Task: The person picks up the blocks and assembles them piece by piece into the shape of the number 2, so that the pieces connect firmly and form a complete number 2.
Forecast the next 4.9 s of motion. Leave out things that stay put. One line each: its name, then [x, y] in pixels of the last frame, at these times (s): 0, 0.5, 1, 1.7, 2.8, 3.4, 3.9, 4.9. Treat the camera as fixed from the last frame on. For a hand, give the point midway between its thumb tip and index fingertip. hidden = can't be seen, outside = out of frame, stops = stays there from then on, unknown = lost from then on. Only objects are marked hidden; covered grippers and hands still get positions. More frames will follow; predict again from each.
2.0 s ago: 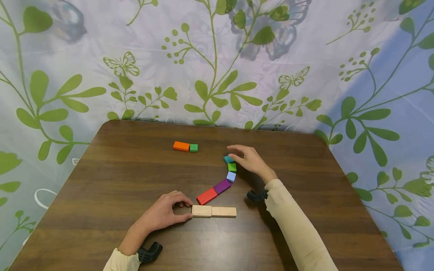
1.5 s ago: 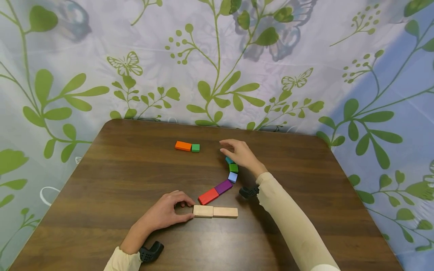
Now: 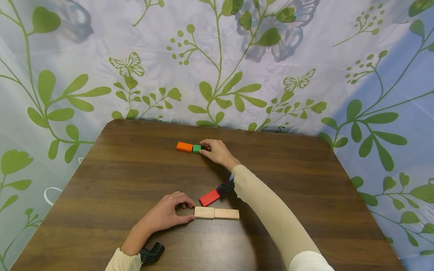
small green cube block: [197, 148] [197, 148] [198, 148] [205, 145] [215, 147] [214, 148] hidden hidden
right hand: [203, 147] [201, 148] [202, 147] [209, 145] [220, 147] [217, 148] [203, 146] [194, 148]

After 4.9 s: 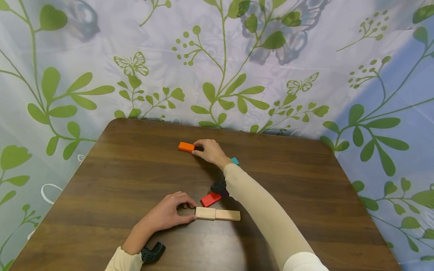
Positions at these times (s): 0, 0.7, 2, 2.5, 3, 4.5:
orange rectangular block: [186, 148] [189, 148] [208, 150] [212, 154] [216, 155] hidden
right hand: [196, 148] [198, 148] [217, 152] [222, 156] [225, 156] unknown

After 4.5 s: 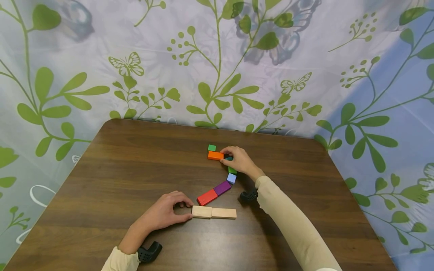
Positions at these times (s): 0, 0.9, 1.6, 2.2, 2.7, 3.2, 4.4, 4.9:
small green cube block: [212, 148] [212, 148] [212, 148] [212, 148] [211, 148] [210, 148] [203, 152] [203, 155]

